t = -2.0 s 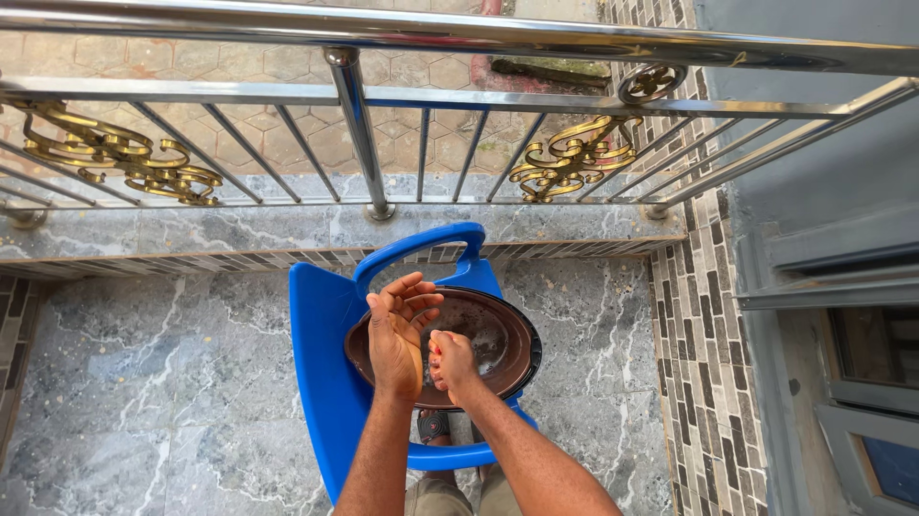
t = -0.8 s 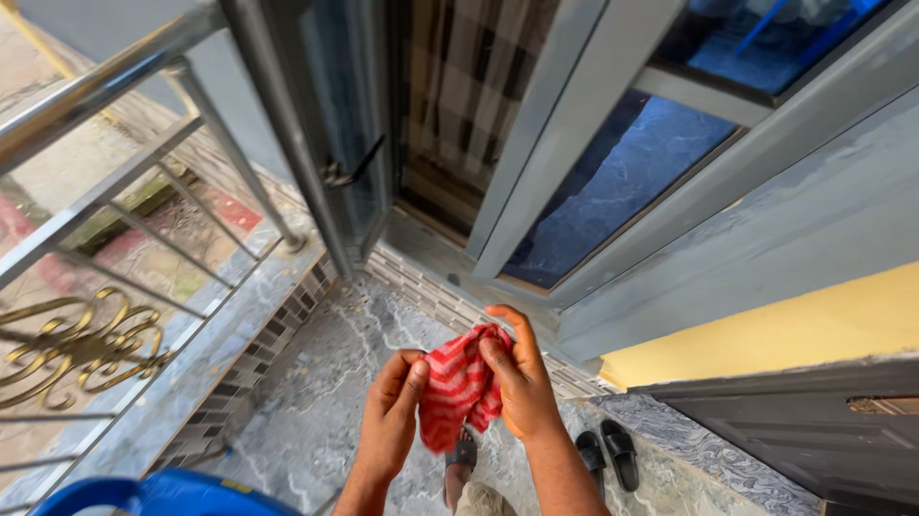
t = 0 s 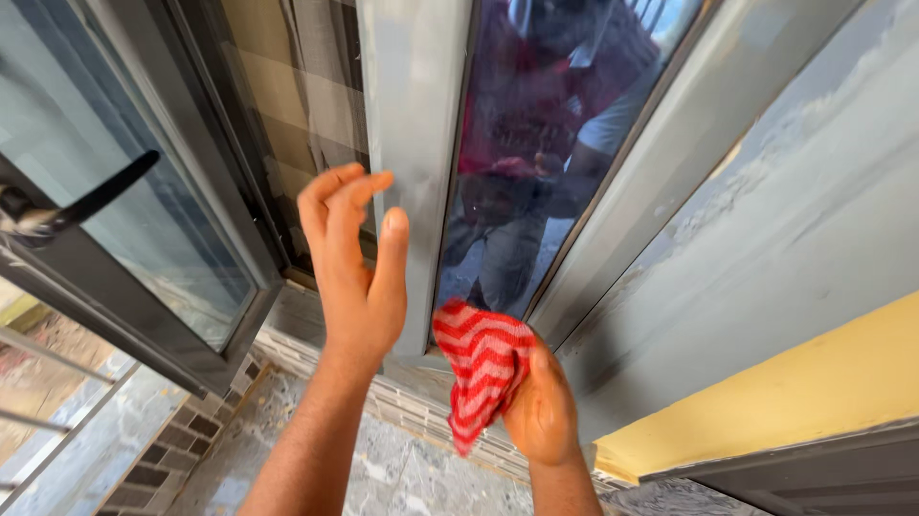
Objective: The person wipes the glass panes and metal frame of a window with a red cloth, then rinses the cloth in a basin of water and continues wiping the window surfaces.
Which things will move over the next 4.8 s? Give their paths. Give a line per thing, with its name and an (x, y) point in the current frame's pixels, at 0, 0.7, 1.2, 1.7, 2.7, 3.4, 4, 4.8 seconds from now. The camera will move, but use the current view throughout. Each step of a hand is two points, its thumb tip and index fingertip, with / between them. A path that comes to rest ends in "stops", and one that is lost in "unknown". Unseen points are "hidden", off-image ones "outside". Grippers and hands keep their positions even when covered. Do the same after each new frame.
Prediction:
red striped cloth: (481, 365) (563, 184) (476, 94) (482, 68) (487, 51) (441, 137) (471, 73) (490, 99)
left hand: (393, 215)/(383, 181) outside outside outside outside outside outside outside
right hand: (541, 351)/(492, 323) (580, 184)/(599, 153) (480, 127)/(478, 106) (479, 112)/(475, 90) (487, 102)/(474, 92) (457, 164)/(445, 152) (473, 117)/(457, 104) (488, 125)/(473, 114)

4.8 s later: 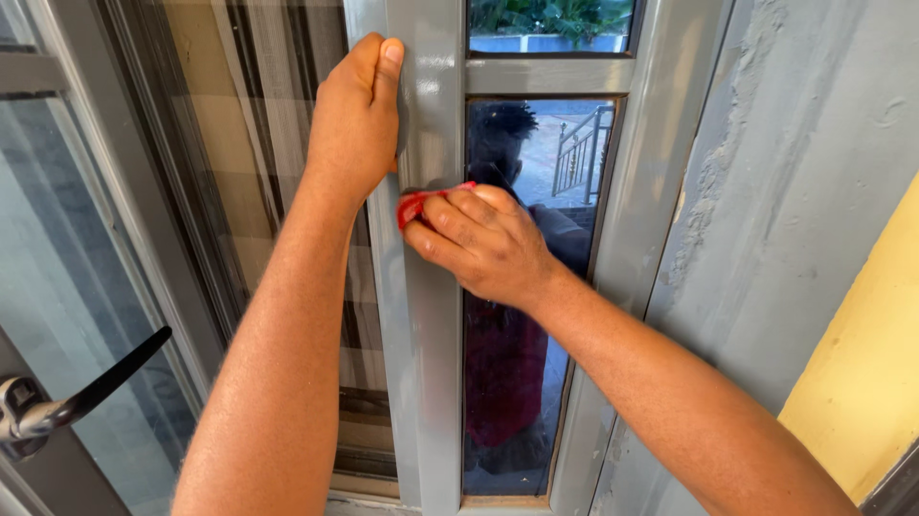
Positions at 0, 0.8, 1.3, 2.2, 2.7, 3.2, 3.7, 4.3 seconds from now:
red striped cloth: (424, 205) (505, 56) (505, 103) (496, 135) (493, 153) (557, 124) (609, 124) (604, 186)
left hand: (392, 40)/(389, 90) (388, 54)/(383, 92) (469, 44)/(468, 1) (475, 45)/outside (462, 49)/outside (468, 44)/outside (471, 45)/outside (482, 32)/(469, 1)
right hand: (428, 229)/(410, 222) (507, 84)/(492, 47) (502, 103)/(503, 52) (496, 161)/(489, 116) (502, 175)/(484, 123) (549, 160)/(525, 121) (595, 168)/(604, 121) (637, 102)/(630, 76)

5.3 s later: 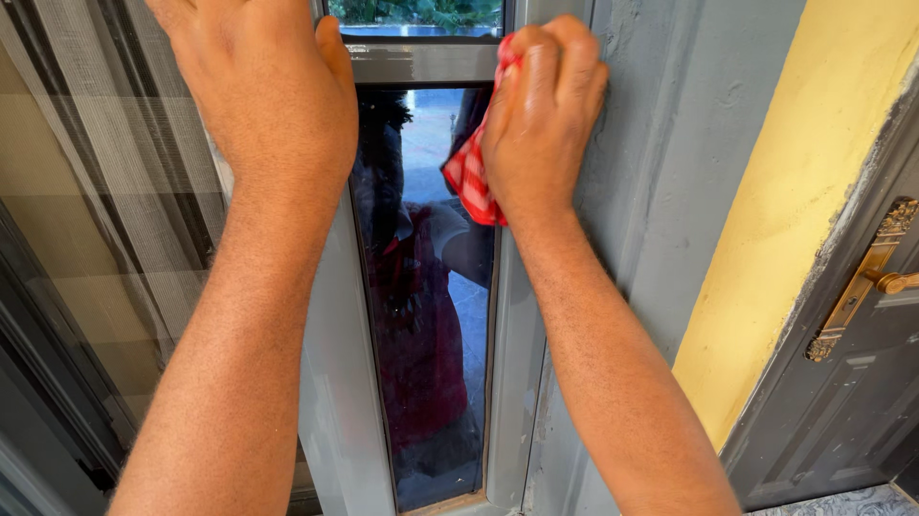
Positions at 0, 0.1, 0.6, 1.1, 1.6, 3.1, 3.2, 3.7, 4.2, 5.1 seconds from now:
red striped cloth: (478, 165) (478, 164) (470, 198) (476, 237) (489, 251) (475, 278) (489, 257) (479, 306) (476, 371) (477, 375)
left hand: (318, 21)/outside (308, 33)/outside (442, 68)/(443, 32) (439, 68)/(429, 47) (437, 56)/(438, 43) unknown
right hand: (517, 82)/(507, 57) (518, 71)/(520, 54) (499, 99)/(496, 89) (486, 206)/(539, 154) (496, 226)/(501, 171) (489, 290)/(484, 239) (491, 243)/(490, 195) (485, 325)/(480, 306) (472, 383)/(473, 373) (473, 396)/(479, 404)

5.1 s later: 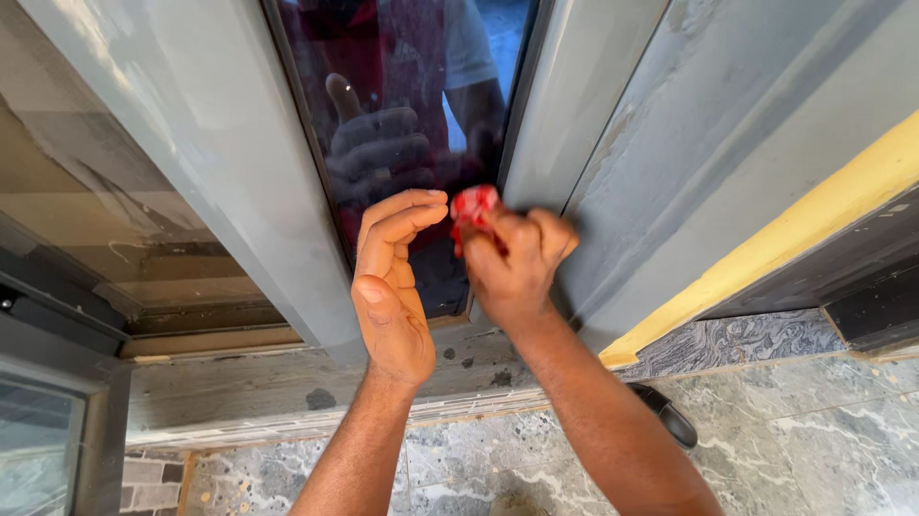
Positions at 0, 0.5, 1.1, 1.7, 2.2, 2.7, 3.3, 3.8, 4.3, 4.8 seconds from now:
red striped cloth: (471, 214) (464, 255) (457, 260) (444, 314) (422, 332) (434, 330) (449, 329) (431, 337) (356, 328) (348, 300)
left hand: (363, 284)/(438, 213) (363, 302)/(431, 240) (354, 311)/(426, 246) (330, 326)/(405, 263) (301, 339)/(381, 280) (338, 331)/(412, 291) (324, 345)/(400, 309) (285, 360)/(371, 314) (220, 371)/(324, 300) (212, 373)/(327, 285)
right hand: (463, 238)/(472, 250) (459, 270)/(460, 282) (447, 271)/(452, 287) (442, 330)/(444, 337) (396, 356)/(386, 333) (399, 357)/(394, 334) (407, 359)/(394, 332) (388, 355)/(376, 329) (369, 328)/(355, 309) (363, 303)/(352, 277)

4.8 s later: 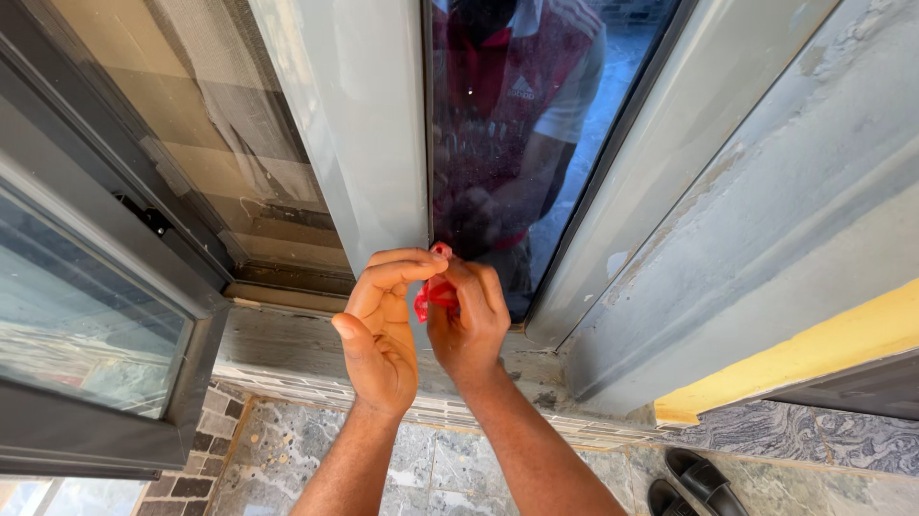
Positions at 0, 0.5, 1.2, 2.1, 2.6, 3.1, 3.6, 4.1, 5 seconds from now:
red striped cloth: (435, 290) (431, 247) (415, 204) outside outside outside (396, 37) outside outside
left hand: (331, 324)/(430, 272) (303, 330)/(411, 260) (200, 246)/(390, 88) unknown
right hand: (447, 296)/(445, 270) (447, 261)/(437, 229) (426, 222)/(418, 185) outside outside outside (417, 37)/outside outside (485, 56)/outside

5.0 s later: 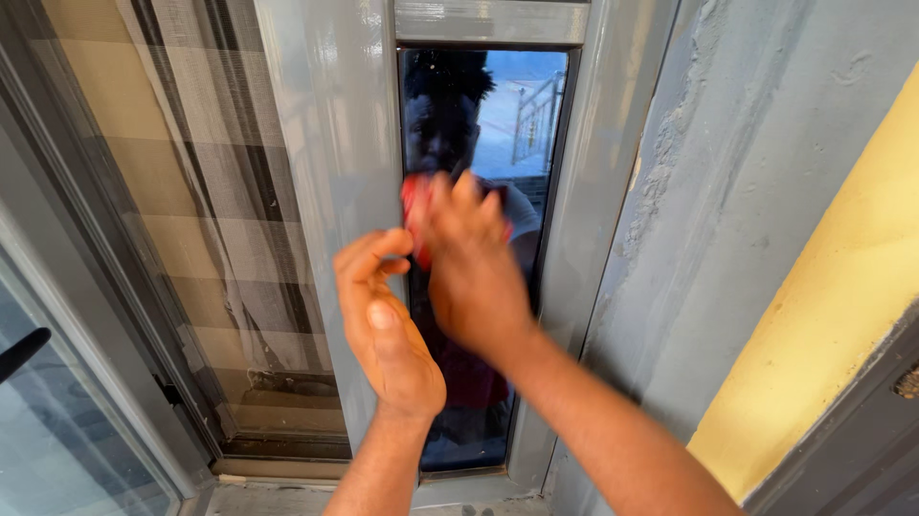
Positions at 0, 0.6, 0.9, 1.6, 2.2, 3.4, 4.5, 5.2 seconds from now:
red striped cloth: (424, 215) (489, 71) (455, 63) (460, 50) (449, 68) (414, 228) (349, 343) (351, 358)
left hand: (375, 300)/(396, 237) (375, 320)/(409, 265) (358, 294)/(403, 234) (347, 87)/(406, 55) (336, 86)/(396, 54) (366, 60)/(322, 50) (157, 124)/(278, 108) (191, 214)/(301, 180)
right hand: (450, 242)/(432, 193) (521, 83)/(508, 47) (427, 108)/(433, 68) (464, 75)/(446, 47) (461, 88)/(440, 68) (411, 247)/(403, 239) (341, 383)/(347, 354) (373, 371)/(334, 358)

